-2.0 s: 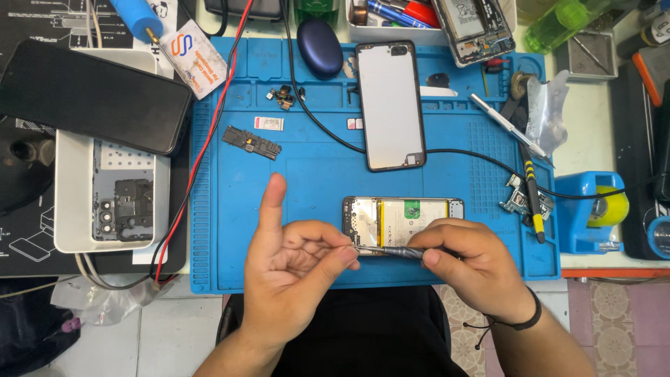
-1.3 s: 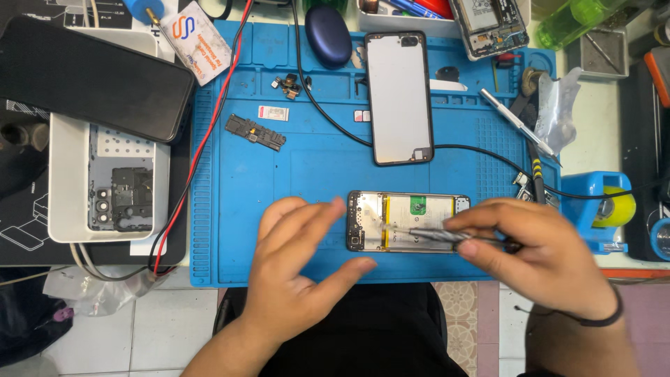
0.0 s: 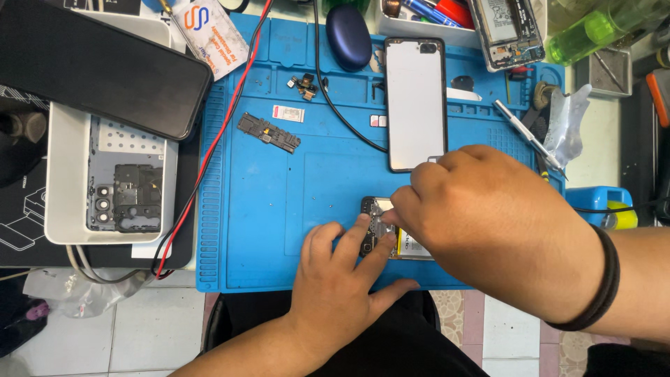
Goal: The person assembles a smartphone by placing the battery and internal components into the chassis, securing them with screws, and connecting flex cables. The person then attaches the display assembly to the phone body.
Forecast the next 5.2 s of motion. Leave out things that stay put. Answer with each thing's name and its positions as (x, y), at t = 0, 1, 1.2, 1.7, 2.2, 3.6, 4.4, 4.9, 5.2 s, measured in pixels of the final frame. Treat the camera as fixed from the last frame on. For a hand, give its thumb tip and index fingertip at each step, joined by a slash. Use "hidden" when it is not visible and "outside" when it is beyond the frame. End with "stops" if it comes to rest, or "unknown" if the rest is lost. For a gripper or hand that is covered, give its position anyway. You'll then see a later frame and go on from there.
precision screwdriver: (392, 217) (390, 211) (390, 211) (388, 212) (473, 221) (454, 253) (426, 200) (398, 193) (394, 195)
left hand: (411, 287)/(388, 236) (416, 288)/(391, 230) (416, 289)/(390, 229) (416, 290)/(391, 229) (387, 252)/(379, 235) (387, 265)/(383, 256) (424, 288)/(387, 221) (424, 293)/(386, 222) (423, 295)/(388, 222)
right hand: (416, 223)/(422, 210) (425, 224)/(416, 202) (427, 227)/(419, 203) (420, 222)/(414, 205) (484, 240)/(492, 212) (463, 264)/(466, 244) (450, 212)/(443, 196) (427, 215)/(415, 194) (422, 216)/(410, 195)

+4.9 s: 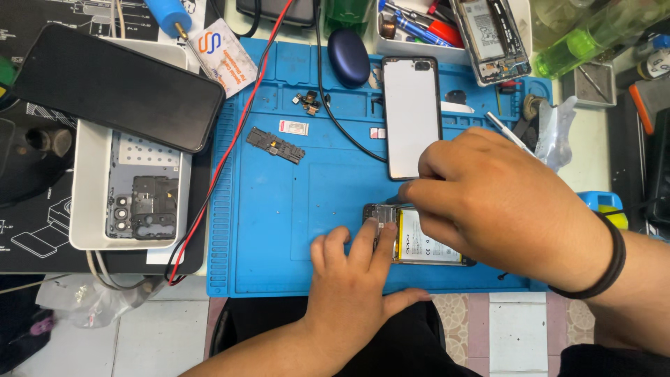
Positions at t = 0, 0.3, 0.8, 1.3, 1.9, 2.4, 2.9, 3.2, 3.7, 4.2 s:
precision screwdriver: (398, 200) (394, 202) (391, 201) (389, 202) (387, 200) (385, 202) (447, 200) (452, 238) (441, 253) (433, 257)
left hand: (426, 298)/(387, 229) (425, 300)/(390, 229) (427, 298)/(388, 234) (424, 297)/(388, 234) (425, 297)/(387, 230) (423, 296)/(386, 230) (394, 262)/(378, 235) (396, 261)/(394, 249) (393, 260)/(395, 248) (382, 262)/(379, 253)
right hand: (425, 221)/(414, 200) (421, 222)/(409, 202) (397, 208)/(398, 176) (398, 212)/(416, 189) (401, 216)/(416, 193) (417, 208)/(410, 192) (451, 217)/(455, 195) (460, 246)/(463, 234) (452, 256)/(456, 251) (446, 261)/(446, 255)

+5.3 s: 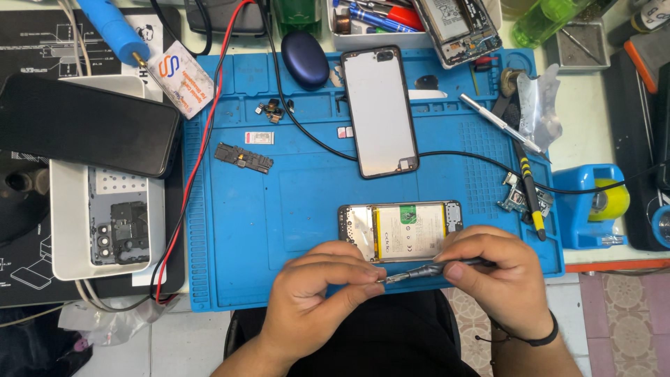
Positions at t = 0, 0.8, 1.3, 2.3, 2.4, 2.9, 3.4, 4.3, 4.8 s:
precision screwdriver: (431, 270) (425, 213) (390, 203) hidden hidden hidden hidden (426, 204) (376, 185)
left hand: (376, 291)/(377, 279) (409, 295)/(374, 235) (412, 286)/(373, 230) (403, 313)/(366, 251) (403, 314)/(365, 252) (404, 315)/(364, 255) (406, 315)/(363, 258) (358, 251)/(342, 233) (321, 296)/(305, 285)
right hand: (446, 270)/(445, 262) (449, 223)/(452, 205) (413, 214)/(415, 195) (408, 212)/(386, 187) (416, 209)/(392, 189) (406, 212)/(406, 191) (404, 206)/(394, 187) (434, 203)/(434, 198) (405, 239)/(406, 204)

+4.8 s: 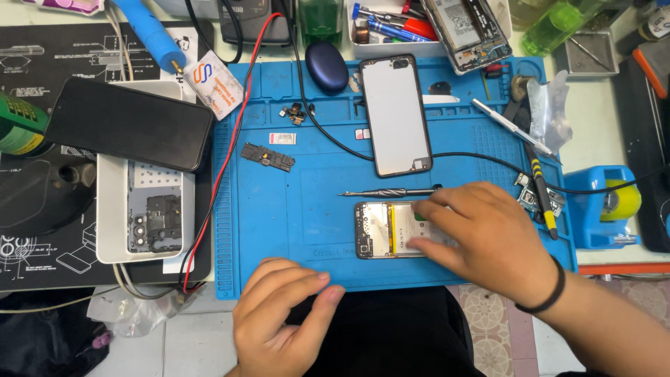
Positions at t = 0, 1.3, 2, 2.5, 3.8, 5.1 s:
opened smartphone with exposed battery: (410, 229) outside hidden outside outside hidden
left hand: (339, 288)/(325, 276) (453, 116)/outside (490, 126)/outside (494, 129)/outside (524, 119)/outside (447, 36)/outside
right hand: (419, 237)/(421, 204) outside (520, 5)/outside (513, 25)/outside (531, 20)/outside outside

